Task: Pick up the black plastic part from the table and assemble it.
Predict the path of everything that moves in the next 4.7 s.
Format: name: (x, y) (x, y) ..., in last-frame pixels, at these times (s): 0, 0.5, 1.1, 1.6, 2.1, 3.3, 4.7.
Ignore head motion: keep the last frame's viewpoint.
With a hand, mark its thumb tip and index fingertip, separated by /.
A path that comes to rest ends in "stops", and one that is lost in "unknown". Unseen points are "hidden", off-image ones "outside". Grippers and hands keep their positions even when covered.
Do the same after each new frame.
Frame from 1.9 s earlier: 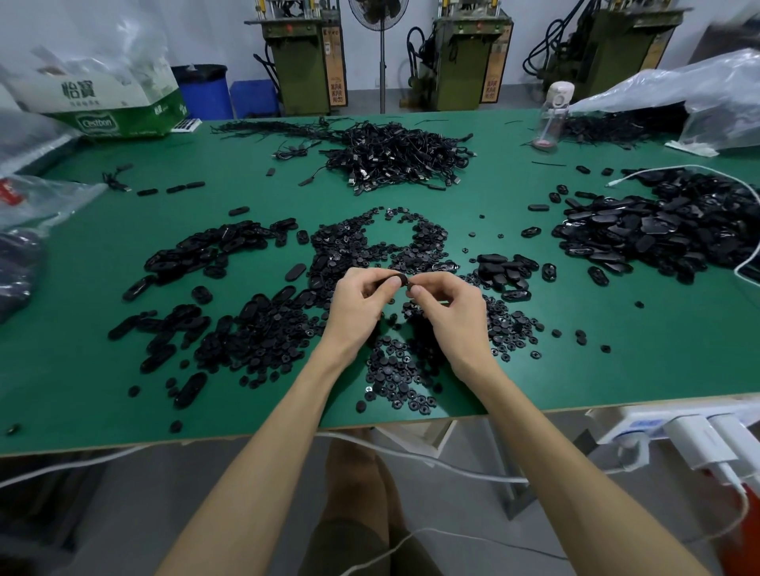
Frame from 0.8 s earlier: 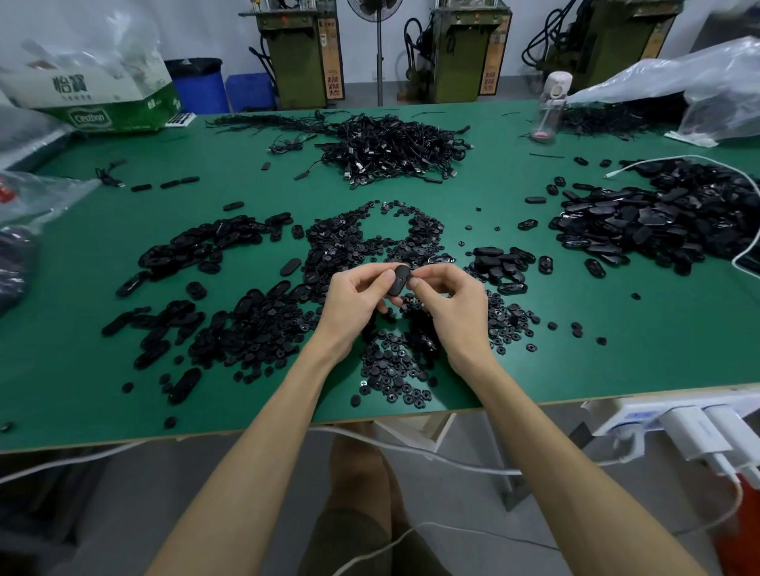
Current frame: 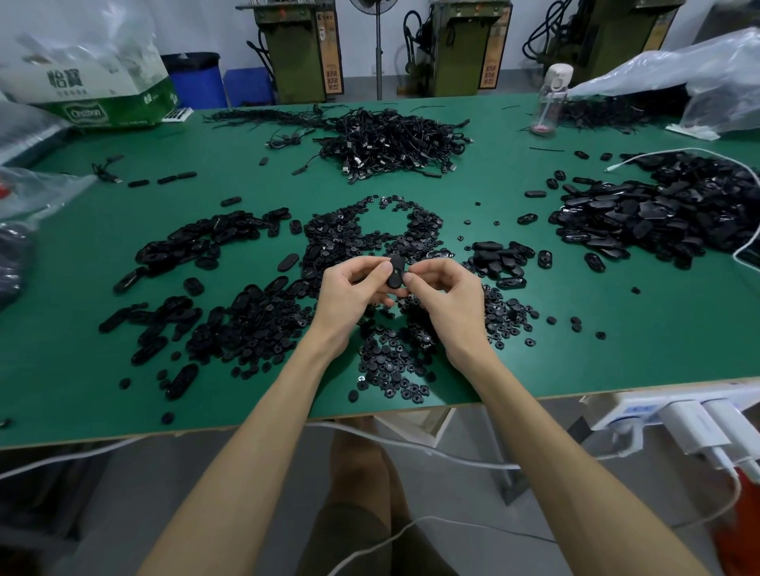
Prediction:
black oval plastic part: (395, 272) (402, 268) (400, 269) (401, 273) (405, 276) (404, 275) (416, 257)
left hand: (388, 268)/(394, 265) (392, 276)/(398, 262) (389, 276)/(394, 264) (396, 280)/(399, 266) (399, 282)/(401, 268) (398, 285)/(398, 275) (386, 271)/(394, 264)
right hand: (407, 276)/(410, 273) (412, 274)/(412, 271) (411, 274)/(414, 267) (409, 278)/(410, 274) (412, 278)/(414, 279) (411, 278)/(408, 272) (436, 277)/(435, 250)

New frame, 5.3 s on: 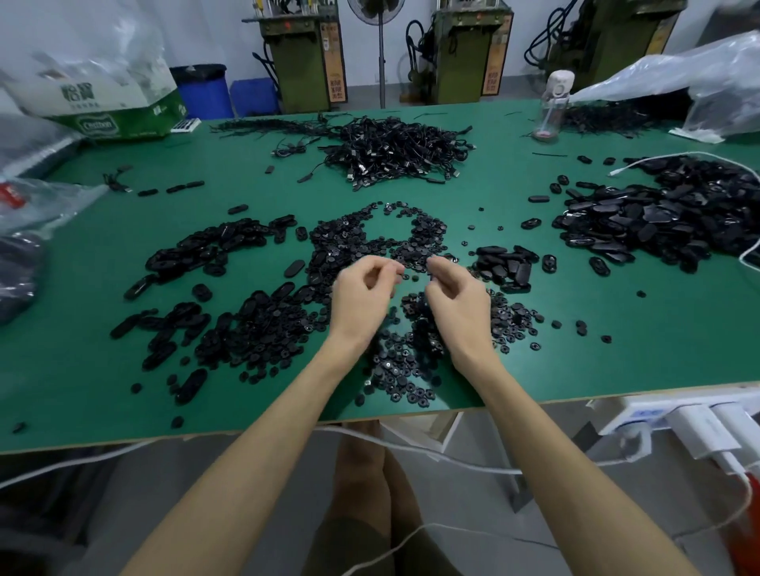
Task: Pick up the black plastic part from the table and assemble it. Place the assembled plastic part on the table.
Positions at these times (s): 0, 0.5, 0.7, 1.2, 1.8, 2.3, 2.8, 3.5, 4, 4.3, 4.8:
black oval plastic part: hidden hidden hidden hidden (360, 265) (386, 275) (393, 280) stops
left hand: (385, 264)/(396, 265) (249, 272)/(262, 258) (212, 273)/(206, 249) (227, 269)/(217, 271) (364, 270)/(364, 273) (379, 284)/(384, 277) (385, 290)/(388, 273) stops
right hand: (432, 286)/(429, 255) (424, 287)/(416, 266) (425, 287)/(417, 265) (422, 289)/(413, 270) (389, 307)/(392, 303) (406, 287)/(405, 291) (410, 281)/(404, 284) stops

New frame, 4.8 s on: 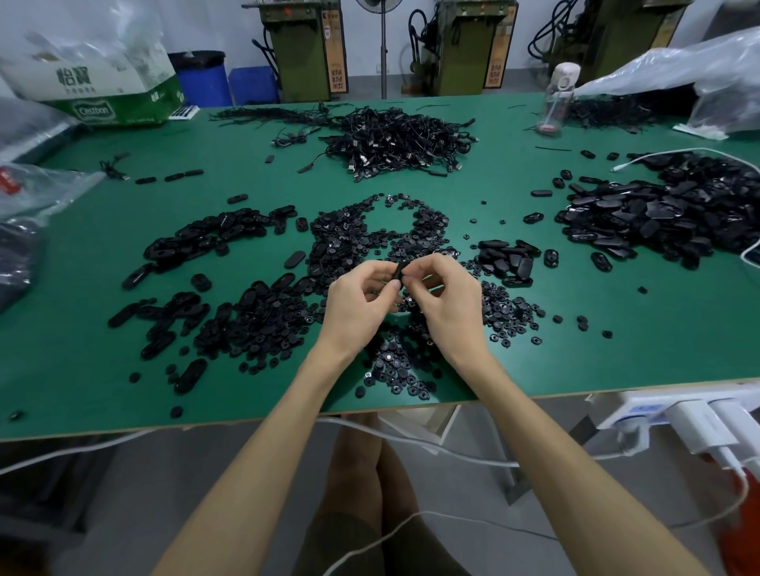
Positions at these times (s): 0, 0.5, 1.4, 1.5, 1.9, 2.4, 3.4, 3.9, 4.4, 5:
black oval plastic part: (399, 272) (403, 277) (387, 284) (386, 285) (394, 279) (397, 279) (480, 247) hidden hidden hidden
left hand: (392, 283)/(392, 268) (397, 285)/(399, 279) (389, 287)/(394, 283) (388, 288)/(393, 283) (392, 280)/(399, 271) (390, 284)/(394, 275) (320, 264)/(330, 252) (194, 283)/(202, 285) (270, 262)/(284, 244) (371, 288)/(386, 273)
right hand: (409, 278)/(407, 277) (413, 272)/(410, 263) (403, 286)/(400, 282) (402, 286)/(399, 282) (410, 276)/(408, 273) (410, 281)/(409, 274) (485, 265)/(491, 246) (478, 271)/(514, 249) (461, 269)/(484, 240) (405, 286)/(411, 289)

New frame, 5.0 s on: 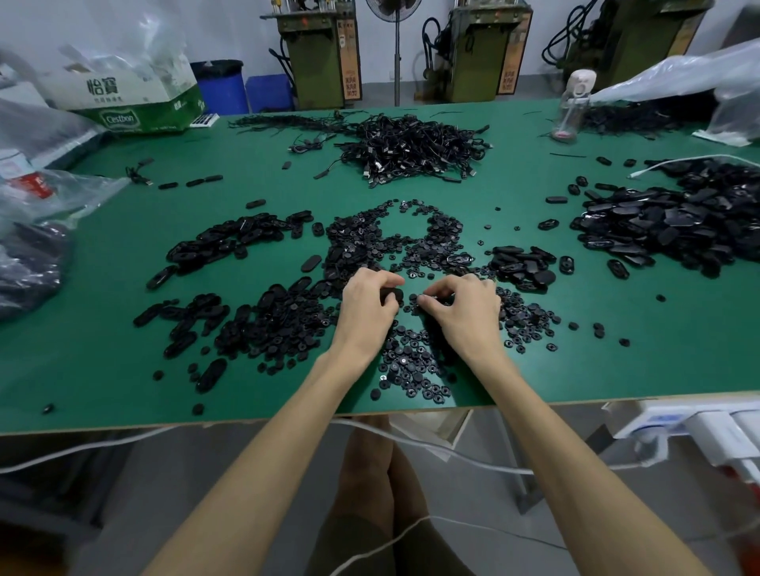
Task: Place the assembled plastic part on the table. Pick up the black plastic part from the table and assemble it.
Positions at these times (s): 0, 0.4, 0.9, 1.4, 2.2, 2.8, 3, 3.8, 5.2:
black oval plastic part: (392, 296) (407, 285) (404, 285) (395, 284) (409, 285) (409, 282) (410, 282) (411, 286) (408, 291)
left hand: (386, 292)/(401, 277) (401, 285)/(410, 271) (398, 289)/(405, 274) (385, 291)/(403, 272) (399, 290)/(403, 271) (403, 288)/(402, 275) (408, 290)/(406, 278) (408, 291)/(406, 282) (408, 298)/(407, 288)
right hand: (420, 291)/(426, 294) (439, 275)/(435, 279) (435, 276)/(426, 269) (434, 277)/(434, 275) (422, 285)/(424, 283) (423, 287)/(425, 283) (425, 285)/(425, 282) (420, 292)/(422, 292) (417, 296)/(417, 292)

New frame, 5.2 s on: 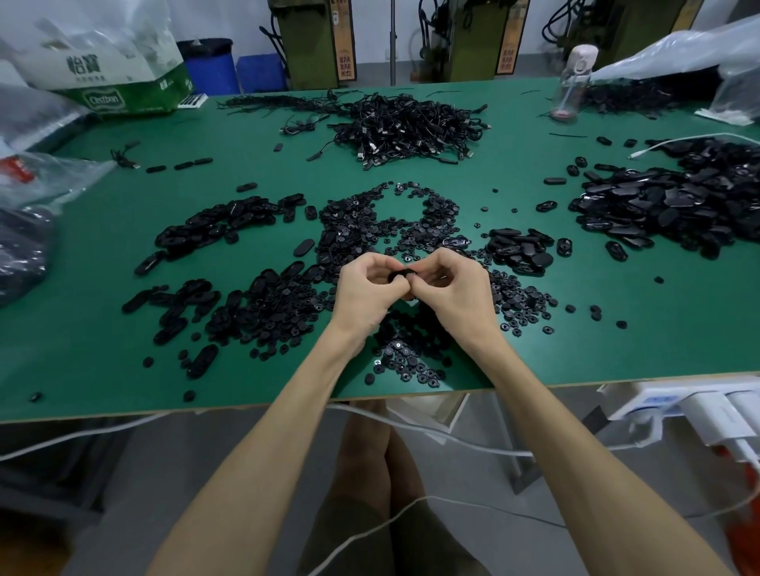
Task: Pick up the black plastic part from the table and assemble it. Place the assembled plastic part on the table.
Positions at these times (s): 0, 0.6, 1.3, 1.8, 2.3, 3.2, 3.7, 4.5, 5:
black oval plastic part: (403, 274) (405, 272) (488, 230) hidden hidden hidden hidden hidden hidden
left hand: (403, 282)/(402, 271) (402, 277)/(401, 268) (349, 250)/(363, 243) (227, 253)/(235, 232) (250, 237)/(259, 227) (391, 268)/(399, 253) (395, 272)/(400, 255) (390, 262)/(384, 256) (390, 264)/(384, 266)
right hand: (412, 279)/(412, 276) (418, 273)/(413, 267) (485, 251)/(504, 230) (459, 258)/(486, 225) (406, 284)/(414, 269) (424, 267)/(424, 259) (421, 264)/(419, 262) (419, 267)/(420, 263) (421, 265)/(420, 252)

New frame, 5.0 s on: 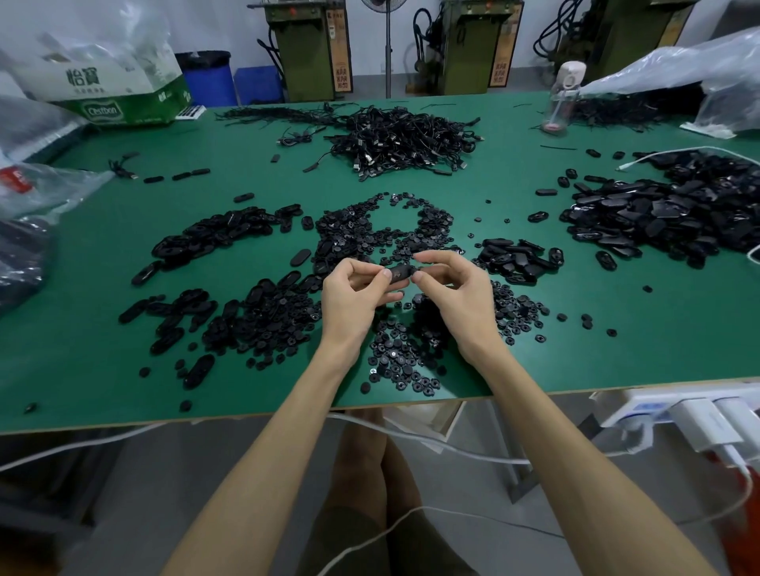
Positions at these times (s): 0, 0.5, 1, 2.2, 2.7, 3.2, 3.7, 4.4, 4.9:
black oval plastic part: (401, 272) (398, 271) (402, 277) (403, 278) (400, 279) (399, 278) (426, 264) hidden hidden
left hand: (386, 274)/(380, 275) (387, 274)/(381, 271) (401, 283)/(393, 276) (397, 287)/(396, 279) (397, 287)/(396, 278) (396, 287)/(395, 276) (404, 274)/(410, 265) (200, 286)/(216, 289) (199, 296)/(210, 291)
right hand: (416, 275)/(415, 263) (414, 274)/(415, 270) (414, 279)/(414, 275) (412, 283)/(409, 276) (412, 285)/(408, 277) (416, 284)/(406, 278) (445, 267)/(438, 252) (449, 270)/(453, 245) (383, 300)/(383, 271)

